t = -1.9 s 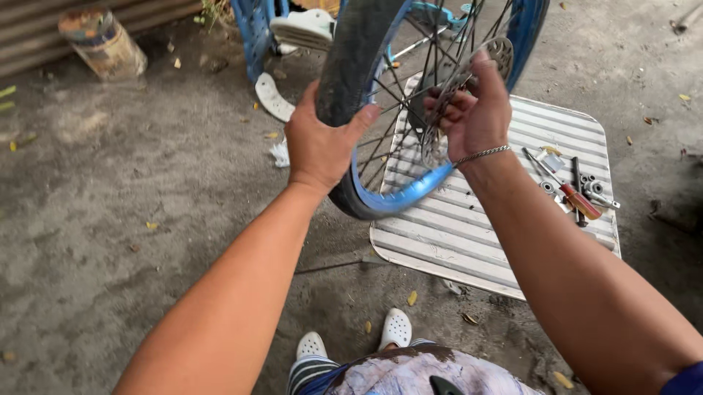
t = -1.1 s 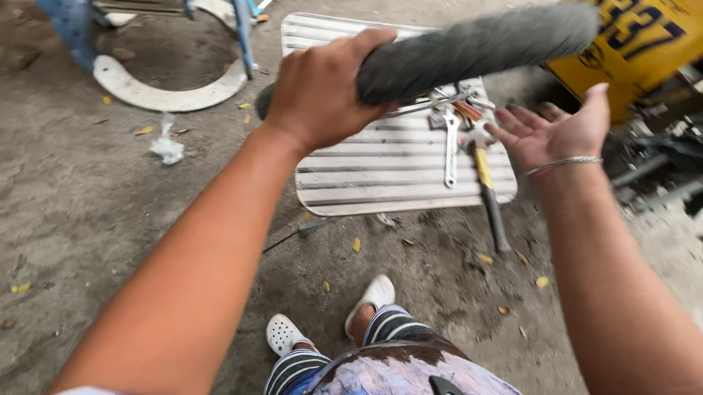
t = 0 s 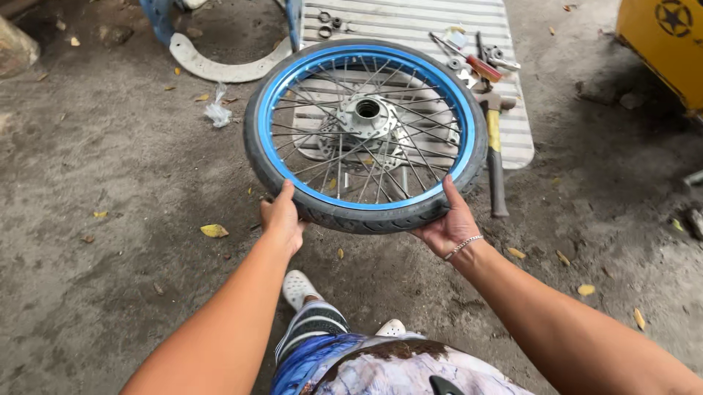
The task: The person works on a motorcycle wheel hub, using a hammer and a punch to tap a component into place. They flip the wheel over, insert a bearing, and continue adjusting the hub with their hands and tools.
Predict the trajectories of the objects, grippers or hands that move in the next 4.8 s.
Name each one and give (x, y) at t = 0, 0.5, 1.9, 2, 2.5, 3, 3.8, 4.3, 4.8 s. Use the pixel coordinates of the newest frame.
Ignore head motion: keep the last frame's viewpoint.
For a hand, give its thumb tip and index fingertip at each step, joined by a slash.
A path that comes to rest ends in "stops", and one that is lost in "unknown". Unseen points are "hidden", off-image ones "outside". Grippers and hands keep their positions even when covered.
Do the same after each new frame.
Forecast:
blue-rimmed motorcycle wheel: (365, 132) (356, 120) (368, 92) (366, 94) (364, 99) (364, 103) (370, 112) stops
small plastic grease packet: (469, 80) (469, 80) (460, 72) (459, 72) (423, 69) (364, 97) (371, 89) (373, 93) (373, 96)
left hand: (287, 183)/(280, 193) (279, 176)/(270, 180) (403, 136)/(378, 111) (399, 137)/(374, 112) (378, 146)/(353, 121) (358, 163)/(332, 142) (365, 104)/(363, 94) (359, 105)/(363, 102) (358, 104)/(360, 98)
right hand: (450, 178)/(420, 200) (426, 179)/(401, 210) (456, 87)/(458, 78) (461, 89)/(463, 78) (427, 78)/(428, 69) (370, 105)/(371, 90) (379, 96)/(369, 83) (376, 99)/(370, 95) (373, 105)/(373, 100)

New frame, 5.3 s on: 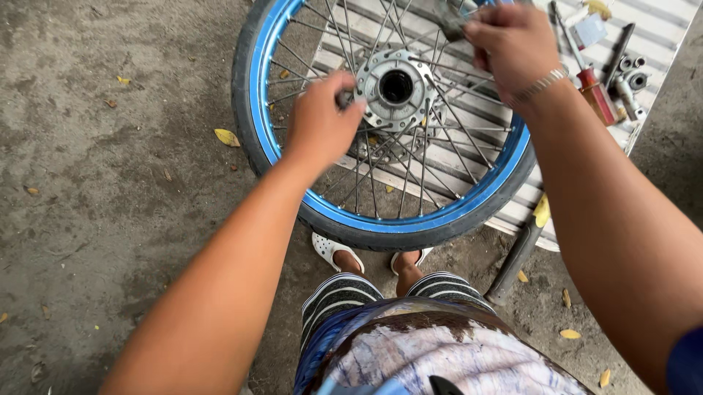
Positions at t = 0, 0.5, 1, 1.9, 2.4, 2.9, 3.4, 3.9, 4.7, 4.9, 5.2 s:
small plastic grease packet: (453, 19) (435, 177) (447, 182) (424, 170) (422, 172) (423, 176) (427, 173) (432, 170) (420, 173) stops
left hand: (362, 106)/(353, 84) (402, 196)/(390, 171) (437, 175)/(432, 173) (419, 180)/(416, 169) (409, 178)/(411, 168) (414, 180)/(410, 175) (417, 177)/(416, 175) (420, 171)/(418, 171) (418, 179)/(416, 176) stops
right hand: (467, 32)/(468, 34) (452, 179)/(433, 185) (470, 172)/(456, 181) (453, 168)/(444, 170) (445, 177)/(441, 176) (439, 184)/(445, 182) (444, 180)/(442, 178) (451, 180)/(449, 175) (441, 184)/(440, 178) stops

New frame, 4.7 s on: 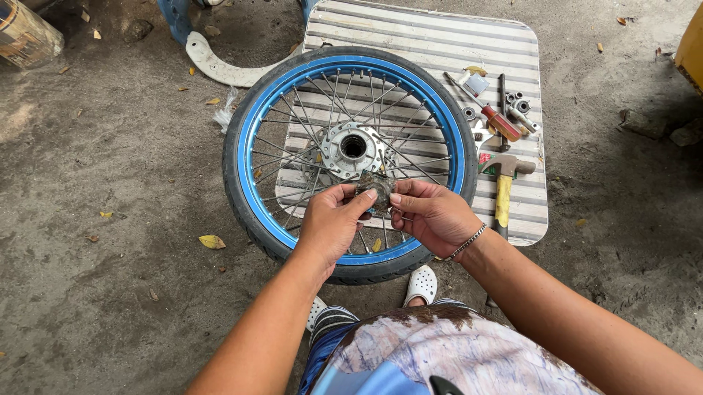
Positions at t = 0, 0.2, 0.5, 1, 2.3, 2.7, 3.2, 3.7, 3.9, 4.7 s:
small plastic grease packet: (376, 192) (376, 193) (376, 192) (377, 194) (370, 199) (351, 216) (337, 218) (352, 205) (349, 201) (348, 167)
left hand: (374, 193)/(373, 196) (373, 193)/(373, 197) (374, 194)/(372, 199) (374, 199)/(371, 201) (369, 206)/(369, 203) (349, 219)/(347, 215) (333, 234)/(333, 201) (354, 213)/(348, 188) (355, 206)/(347, 183) (349, 175)/(345, 162)
right hand: (396, 196)/(393, 193) (395, 197)/(392, 193) (396, 196)/(394, 191) (397, 197)/(393, 192) (390, 196)/(388, 197) (370, 214)/(369, 221) (351, 214)/(354, 227) (361, 202)/(362, 213) (361, 203)/(359, 206) (357, 174)/(361, 172)

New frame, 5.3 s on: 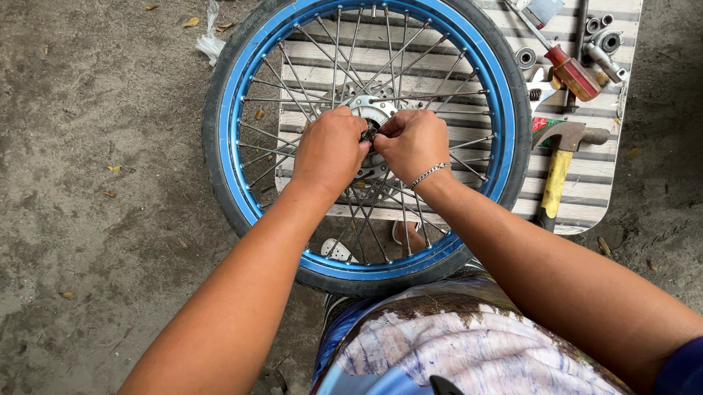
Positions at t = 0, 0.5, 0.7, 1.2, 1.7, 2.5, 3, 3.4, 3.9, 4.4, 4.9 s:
small plastic grease packet: (369, 134) (368, 137) (373, 143) (371, 138) (369, 131) (373, 123) (429, 106) (475, 82) (509, 26) stops
left hand: (367, 149)/(364, 129) (365, 149)/(361, 131) (363, 145)/(353, 135) (366, 130)/(357, 131) (365, 131)/(356, 126) (364, 123)/(357, 119) (425, 97)/(414, 91) (462, 82)/(450, 67) (433, 116)/(419, 97) (398, 143)/(386, 122) (319, 236)/(310, 218)
right hand: (380, 138)/(383, 133) (375, 145)/(379, 140) (383, 150)/(392, 141) (382, 137)/(385, 132) (381, 139)/(381, 130) (385, 133)/(382, 120) (454, 109)/(449, 103) (501, 86)/(494, 82) (543, 20)/(544, 19) unknown

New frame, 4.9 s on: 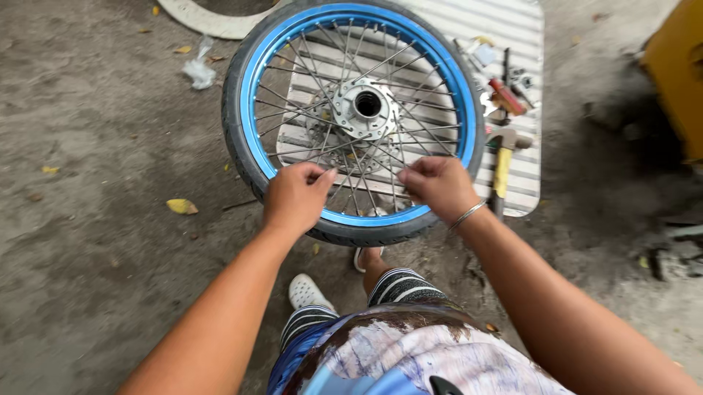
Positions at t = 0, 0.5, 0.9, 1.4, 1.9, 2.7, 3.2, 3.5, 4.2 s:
left hand: (338, 178)/(326, 169) (344, 212)/(336, 167) (369, 191)/(354, 173) (388, 149)/(385, 147) (332, 139)/(389, 138) (385, 182)/(379, 176) (385, 177)/(380, 171) (383, 178)/(378, 173) (394, 176)/(385, 173)
right hand: (400, 175)/(402, 171) (398, 195)/(396, 170) (423, 182)/(421, 160) (448, 154)/(427, 148) (501, 133)/(434, 146) (437, 198)/(432, 167) (445, 177)/(428, 174) (447, 176)/(430, 173) (505, 119)/(495, 119)

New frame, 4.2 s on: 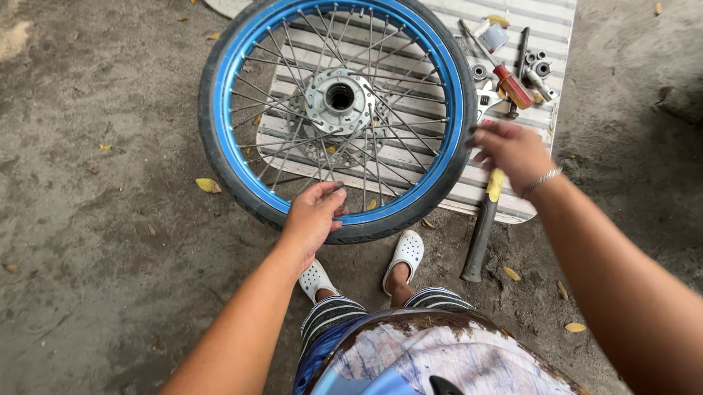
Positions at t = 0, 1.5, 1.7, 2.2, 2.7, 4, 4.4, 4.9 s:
blue-rimmed motorcycle wheel: (338, 106) (326, 107) (325, 113) (307, 119) (308, 151) (247, 125) (282, 162) (270, 138)
round wheel bearing: (479, 72) hidden (408, 176) (363, 244) (403, 267) (457, 206) (392, 164) (359, 136)
left hand: (343, 193)/(342, 187) (350, 228)/(339, 190) (347, 252)/(346, 198) (330, 246)/(359, 207) (347, 259)/(378, 212) (147, 142)/(164, 143) (238, 239)/(252, 224) (311, 243)/(330, 243)
right hand: (477, 135)/(469, 134) (466, 105)/(472, 96) (415, 178)/(412, 164) (377, 241)/(369, 234) (424, 266)/(405, 246) (477, 196)/(448, 186) (401, 156)/(392, 145) (360, 144)/(365, 127)

